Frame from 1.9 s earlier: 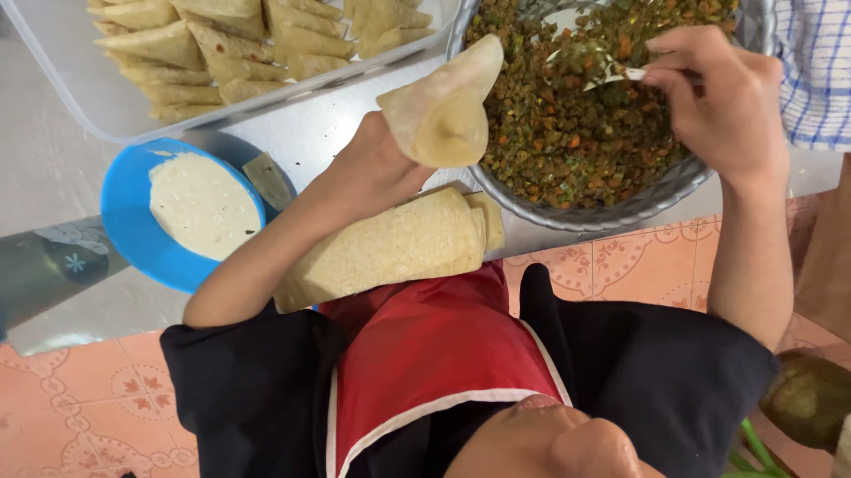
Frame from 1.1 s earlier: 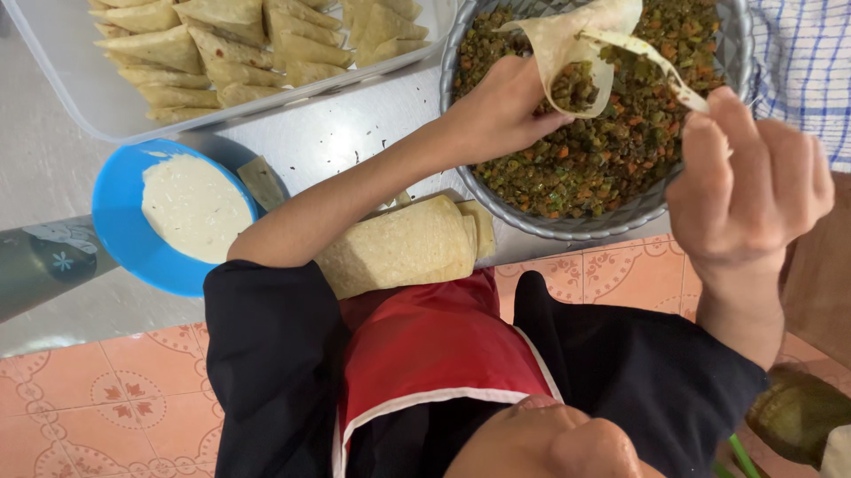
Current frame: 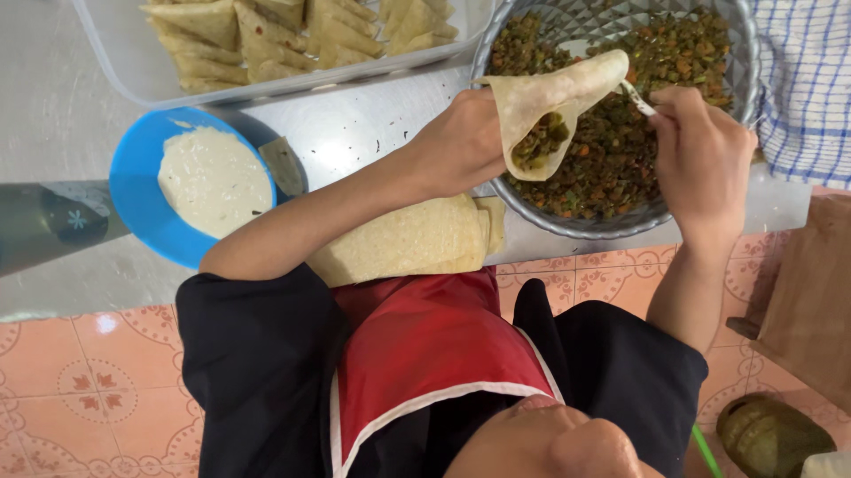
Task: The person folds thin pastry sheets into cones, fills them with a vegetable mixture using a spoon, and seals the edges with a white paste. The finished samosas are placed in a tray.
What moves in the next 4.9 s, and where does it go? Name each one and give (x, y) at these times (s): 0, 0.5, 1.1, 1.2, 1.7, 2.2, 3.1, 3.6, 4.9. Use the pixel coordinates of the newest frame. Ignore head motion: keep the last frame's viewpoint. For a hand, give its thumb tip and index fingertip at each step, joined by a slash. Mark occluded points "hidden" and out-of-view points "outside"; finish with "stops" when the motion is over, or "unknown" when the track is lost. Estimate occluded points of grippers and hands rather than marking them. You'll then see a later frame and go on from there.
white plastic spoon: (633, 94) (605, 102) (657, 107) (639, 119) (603, 67) stops
pastry samosa wrapper: (545, 113) (456, 90) (542, 85) (552, 85) (523, 128) (457, 168) (444, 157) (412, 154) (406, 208)
left hand: (524, 146)/(547, 104) (468, 146)/(461, 108) (538, 141)/(545, 101) (549, 143)/(551, 94) (519, 179)/(522, 136) (343, 177)/(336, 149) (382, 194)/(379, 187) (413, 221)/(413, 186) (385, 236)/(363, 226)
right hand: (669, 101)/(662, 108) (632, 86)/(632, 60) (700, 152)/(732, 157) (671, 155)/(702, 169) (587, 149)/(616, 126) (466, 208)/(471, 148) (446, 171)/(451, 137) (442, 172)/(482, 103) (422, 211)/(443, 129)

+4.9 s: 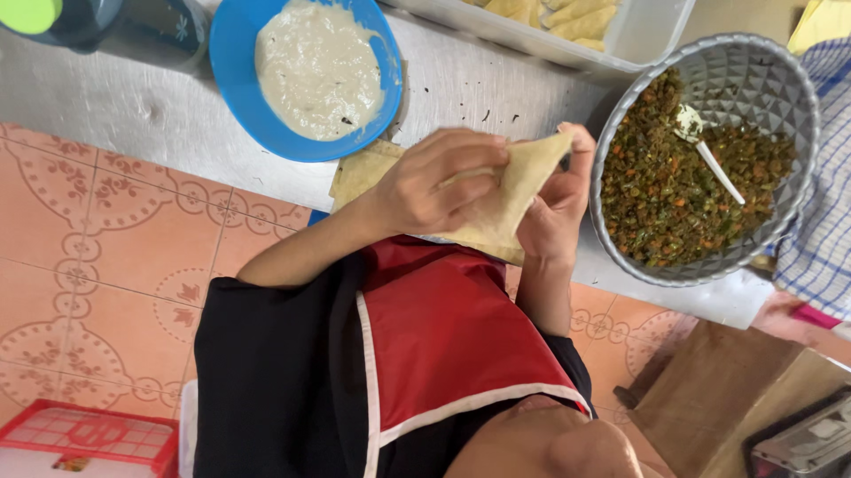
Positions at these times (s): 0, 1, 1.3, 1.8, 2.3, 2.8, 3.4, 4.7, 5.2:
pastry samosa wrapper: (519, 182) (339, 152) (285, 109) (371, 121) (409, 131) (436, 138) (474, 184) hidden hidden
left hand: (502, 199)/(494, 180) (337, 178)/(329, 128) (298, 153)/(272, 92) (381, 162)/(365, 81) (415, 168)/(399, 85) (445, 182)/(438, 101) (460, 179)/(481, 143) unknown
right hand: (520, 193)/(569, 128) (385, 98)/(383, 73) (353, 98)/(364, 86) (337, 72)/(335, 95) (423, 188)/(429, 150) (499, 166)/(485, 140) (501, 165)/(534, 137) (537, 173)/(539, 145) (528, 175)/(535, 146)

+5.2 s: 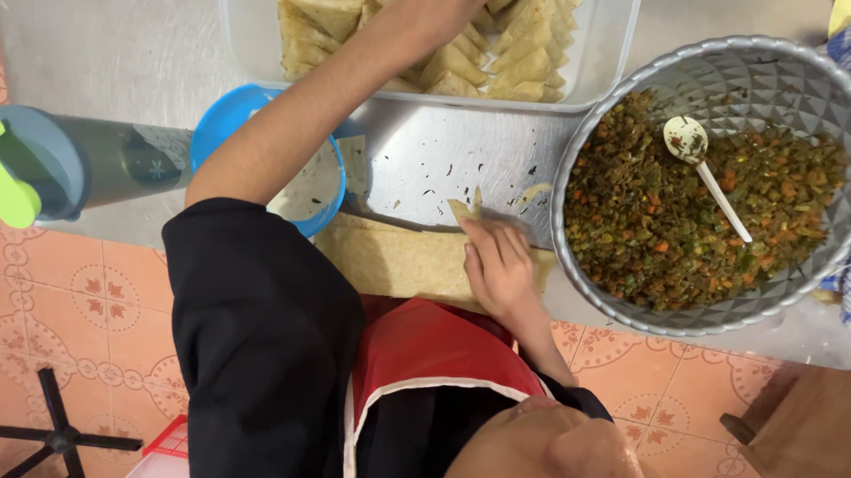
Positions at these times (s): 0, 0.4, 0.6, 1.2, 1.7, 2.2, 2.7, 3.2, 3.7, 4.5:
pastry samosa wrapper: (419, 263) (419, 263) (419, 263) (431, 259) (364, 280) (421, 210) (428, 225) (407, 248) (382, 259) (379, 282)
right hand: (471, 246)/(471, 221) (481, 281)/(486, 258) (489, 289)/(496, 271) (444, 288)/(452, 264) (397, 293)/(403, 281) (410, 234)/(425, 201) (388, 245)/(412, 208) (383, 274)/(394, 221) (353, 271)/(357, 249) (326, 285)/(297, 286)

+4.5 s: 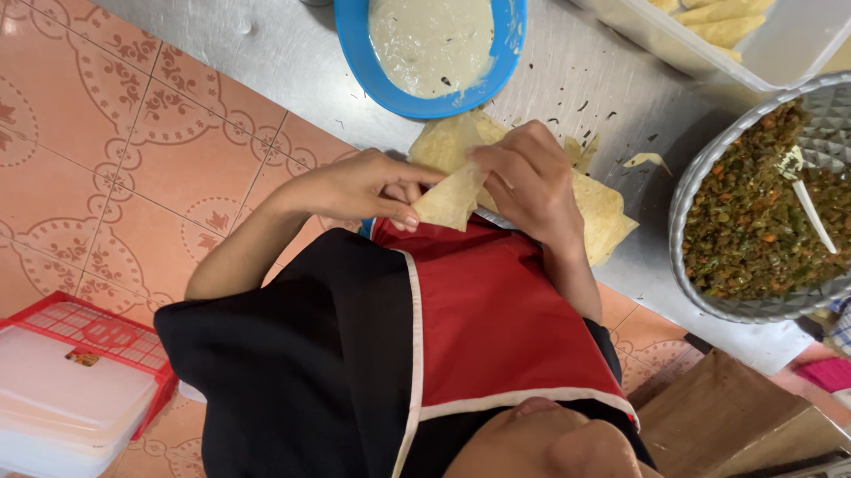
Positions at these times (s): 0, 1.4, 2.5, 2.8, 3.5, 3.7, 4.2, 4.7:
white plastic spoon: (803, 194) (803, 194) (799, 186) (816, 213) outside outside outside outside
pastry samosa wrapper: (452, 197) (637, 164) (740, 114) (809, 123) outside outside outside outside
left hand: (412, 226)/(448, 183) (587, 224)/(621, 168) (682, 187)/(739, 137) (732, 184)/(805, 130) (770, 202)/(822, 146) (794, 211)/outside (807, 232)/outside (789, 218)/outside
right hand: (482, 165)/(476, 150) (765, 185)/outside (846, 196)/(850, 173) outside outside outside outside outside

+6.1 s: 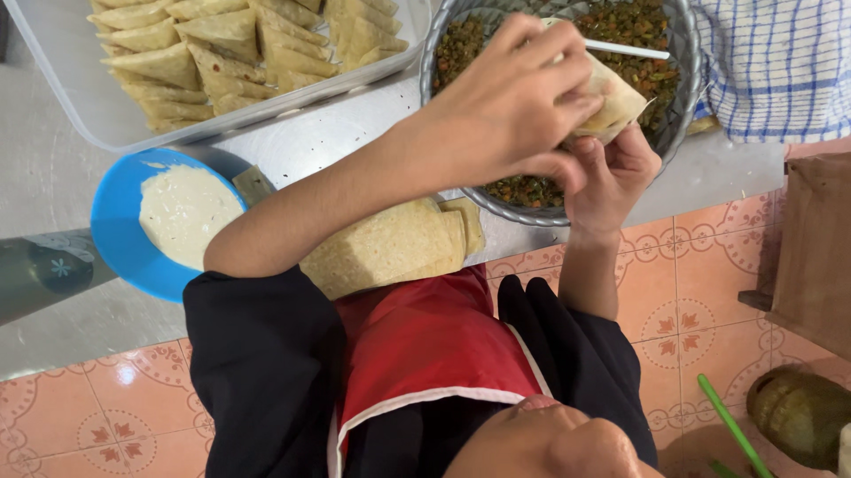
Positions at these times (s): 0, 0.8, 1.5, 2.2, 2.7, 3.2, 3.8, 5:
pastry samosa wrapper: (605, 104) (459, 126) (367, 167) (377, 231) (312, 207) (306, 163) (290, 264) (242, 217)
left hand: (570, 169)/(580, 101) (445, 161)/(459, 131) (389, 210)/(359, 164) (338, 262)/(336, 255) (321, 261)/(288, 244) (296, 217)/(284, 201) (308, 277)/(285, 242) (233, 262)/(202, 193)
right hand: (591, 141)/(590, 109) (474, 160)/(487, 115) (398, 187)/(447, 115) (377, 183)/(379, 122) (339, 226)/(341, 148) (343, 185)/(346, 129) (306, 255)/(262, 252) (295, 214)/(276, 180)

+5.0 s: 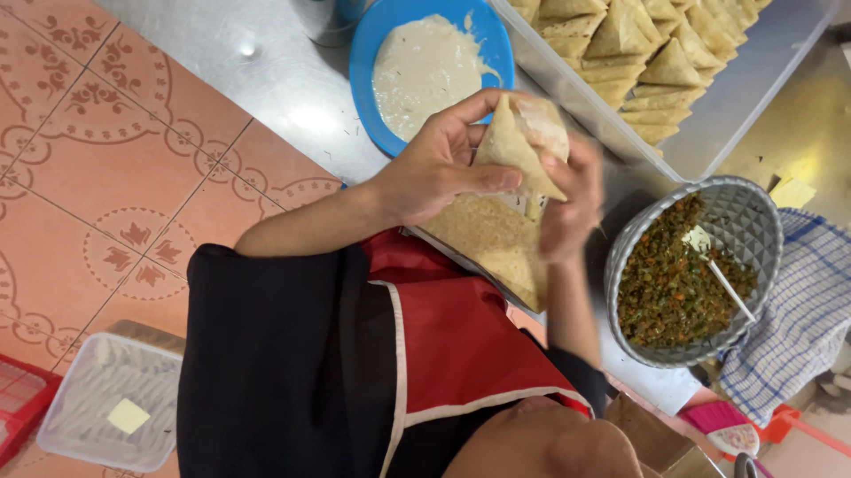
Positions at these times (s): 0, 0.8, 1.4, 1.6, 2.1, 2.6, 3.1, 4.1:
pastry samosa wrapper: (521, 149) (547, 213) (546, 233) (539, 243) hidden hidden hidden hidden
pastry samosa wrapper: (485, 239) (485, 239) (485, 239) (485, 239) (485, 239) (485, 239) (527, 239) (524, 261)
left hand: (517, 182)/(538, 107) (541, 214)/(567, 188) (553, 250)/(581, 207) (536, 255)/(547, 243) (649, 95)/(630, 89) (712, 114)/(706, 103) (510, 269)/(521, 245) (460, 215)/(467, 199)
right hand: (566, 199)/(540, 146) (575, 207)/(615, 192) (547, 250)/(584, 221) (554, 260)/(583, 237) (536, 246)/(551, 227) (549, 254)/(565, 237) (557, 280)/(571, 255) (568, 279)/(596, 277)

